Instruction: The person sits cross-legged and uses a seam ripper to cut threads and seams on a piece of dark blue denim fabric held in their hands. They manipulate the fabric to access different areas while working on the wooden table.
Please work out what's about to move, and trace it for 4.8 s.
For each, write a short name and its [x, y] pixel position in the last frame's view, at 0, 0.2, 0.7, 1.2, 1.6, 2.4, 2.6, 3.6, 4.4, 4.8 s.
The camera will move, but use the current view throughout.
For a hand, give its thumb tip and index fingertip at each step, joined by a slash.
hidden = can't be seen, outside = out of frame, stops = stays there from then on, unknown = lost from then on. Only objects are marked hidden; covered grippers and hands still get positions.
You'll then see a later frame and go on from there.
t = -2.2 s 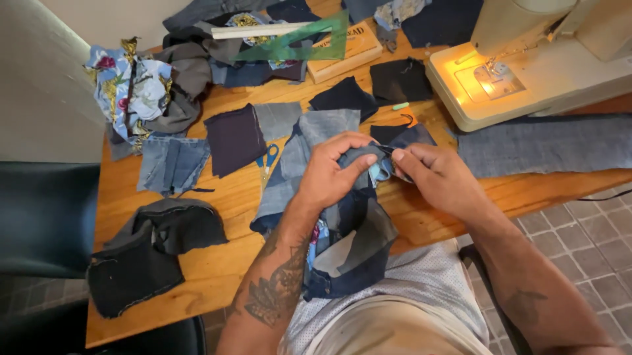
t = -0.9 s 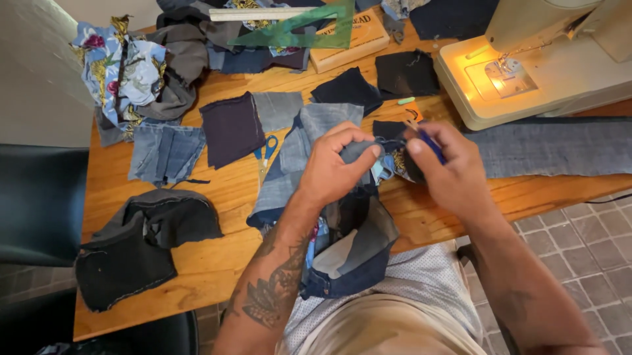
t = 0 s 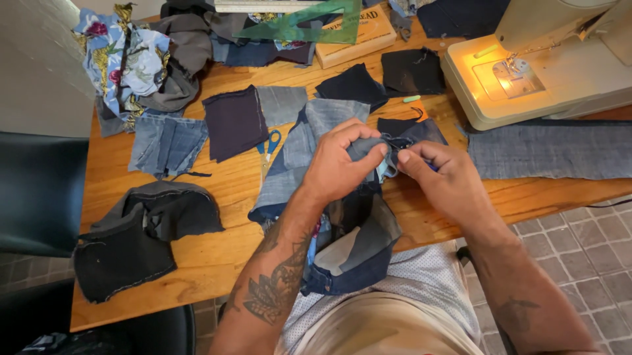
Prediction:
patchwork denim garment: [333, 200] [333, 201] [333, 201] [332, 202] [334, 202] [335, 201] [335, 202] [347, 164] [341, 155] [340, 152]
blue-handled thread snips: [417, 156] [406, 151] [412, 154] [412, 156] [405, 152] [438, 137] [424, 138] [439, 89] [460, 106] [456, 113]
left hand: [384, 147]/[379, 139] [384, 149]/[382, 140] [384, 152]/[380, 137] [385, 160]/[382, 131] [387, 166]/[383, 129] [385, 156]/[376, 148] [381, 152]/[374, 144] [386, 104]/[385, 102] [413, 111]/[398, 111] [411, 122]/[425, 97]
right hand: [398, 149]/[397, 164] [406, 152]/[399, 169] [403, 152]/[403, 169] [399, 157]/[398, 167] [407, 154]/[406, 173] [404, 146]/[417, 137] [400, 140]/[405, 131] [422, 94]/[419, 99] [440, 100]/[442, 97] [464, 116]/[456, 124]

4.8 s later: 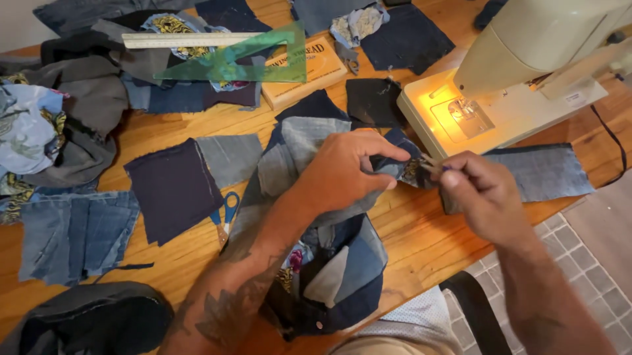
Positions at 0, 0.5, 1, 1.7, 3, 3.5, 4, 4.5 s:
blue-handled thread snips: [436, 169] [420, 176] [417, 182] [412, 181] [413, 184] [414, 185] [411, 184] [438, 167]
left hand: [395, 183]/[407, 157] [388, 197]/[408, 171] [388, 200]/[409, 174] [386, 200]/[409, 175] [383, 204]/[410, 177] [383, 205]/[411, 176] [383, 205]/[410, 175] [388, 210]/[411, 188]
right hand: [447, 174]/[437, 178] [422, 188]/[436, 166] [421, 191]/[436, 172] [421, 188]/[427, 166] [428, 188]/[426, 170] [438, 175]/[427, 169] [432, 175]/[426, 170] [416, 190]/[414, 161]

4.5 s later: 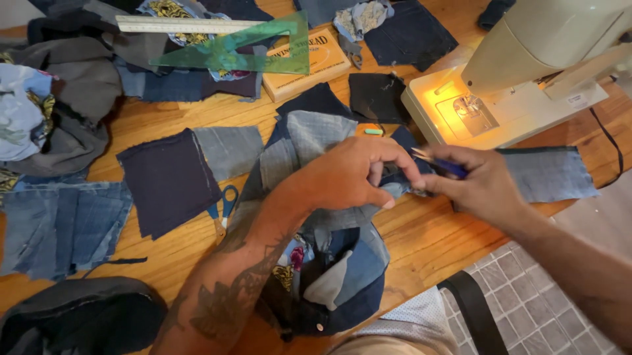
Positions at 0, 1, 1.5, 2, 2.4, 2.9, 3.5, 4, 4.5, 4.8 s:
blue-handled thread snips: [441, 164] [465, 186] [435, 191] [435, 192] [449, 176] [443, 148] [457, 172] [443, 196] [438, 189] [429, 179]
left hand: [391, 206]/[416, 184] [411, 172]/[395, 186] [411, 181]/[393, 193] [410, 179]/[393, 193] [404, 160]/[405, 147] [387, 157]/[401, 122] [373, 145]/[392, 156] [405, 166]/[406, 169] [396, 196]/[419, 162] [398, 198]/[423, 163]
right hand: [418, 186]/[416, 157] [466, 192]/[456, 194] [431, 196]/[434, 210] [429, 195]/[440, 217] [424, 176]/[438, 188] [422, 152]/[435, 142] [440, 176]/[459, 140] [427, 197]/[428, 202] [426, 193]/[437, 211] [430, 181]/[424, 199]

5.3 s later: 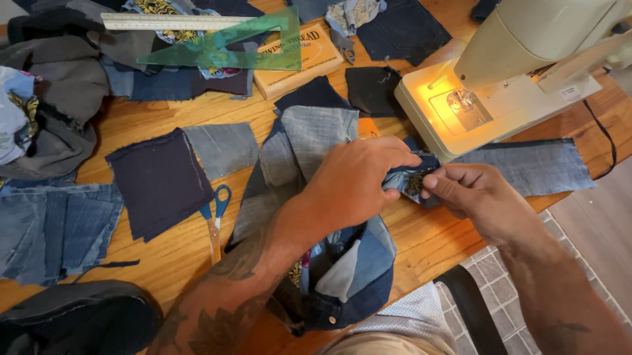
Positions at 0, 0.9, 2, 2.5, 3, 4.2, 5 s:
patchwork denim garment: [323, 223] [323, 223] [324, 224] [325, 224] [325, 223] [337, 214] [330, 208]
blue-handled thread snips: [425, 177] [424, 174] [420, 176] [424, 175] [421, 174] [479, 132] [491, 166]
left hand: [395, 195]/[418, 160] [395, 199]/[418, 154] [396, 204]/[421, 156] [397, 204]/[422, 155] [397, 206]/[424, 155] [365, 164]/[396, 160] [404, 163]/[400, 168]
right hand: [428, 177]/[424, 197] [426, 177]/[420, 198] [424, 180]/[420, 198] [428, 177]/[424, 199] [426, 175]/[425, 201] [459, 138]/[457, 150] [489, 171]/[480, 158]

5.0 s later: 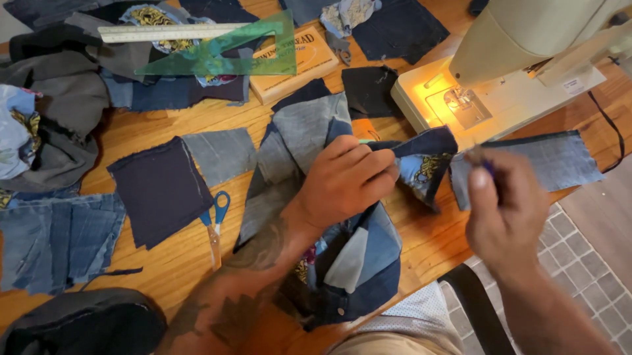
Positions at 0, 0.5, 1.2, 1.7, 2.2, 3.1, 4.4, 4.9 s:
patchwork denim garment: [324, 212] [316, 213] [315, 212] [315, 214] [321, 212] [340, 220] [358, 122] [339, 114]
blue-handled thread snips: [484, 166] [425, 186] [424, 184] [439, 184] [463, 116] [450, 133] outside [264, 39]
left hand: [396, 165]/[393, 170] [401, 173]/[386, 186] [400, 179]/[386, 183] [395, 180]/[388, 184] [398, 172]/[385, 188] [379, 161]/[389, 135] [317, 39]/[318, 52] [303, 146]/[286, 140]
right hand: [482, 171]/[474, 158] [417, 186]/[420, 195] [418, 185]/[418, 194] [422, 173]/[422, 185] [433, 116]/[442, 108] [426, 120]/[430, 111] outside [278, 10]/[272, 17]

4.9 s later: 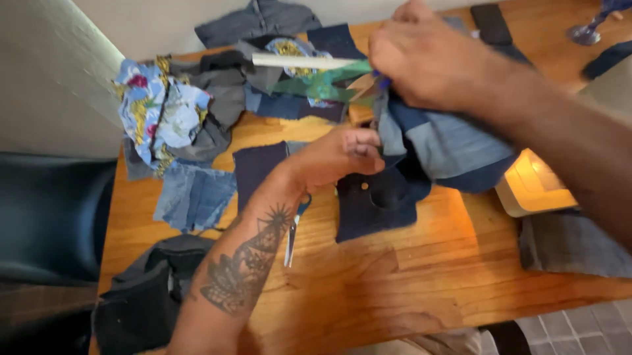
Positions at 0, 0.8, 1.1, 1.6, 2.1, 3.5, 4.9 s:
patchwork denim garment: [420, 148] [414, 149] [410, 147] [428, 134] [444, 108] [419, 87] [418, 91]
blue-handled thread snips: [375, 83] [403, 43] [450, 95] [464, 195] [455, 152] [431, 118] [435, 118]
left hand: [384, 166]/[372, 159] [407, 200]/[417, 180] [412, 204]/[416, 180] [438, 186]/[447, 154] [433, 138]/[451, 99] [405, 106]/[412, 64] [408, 115]/[422, 64]
right hand: [391, 64]/[386, 69] [421, 55]/[423, 42] [436, 107]/[461, 113] [459, 207]/[469, 189] [447, 160]/[464, 149] [423, 123]/[437, 116] [426, 120]/[435, 119]

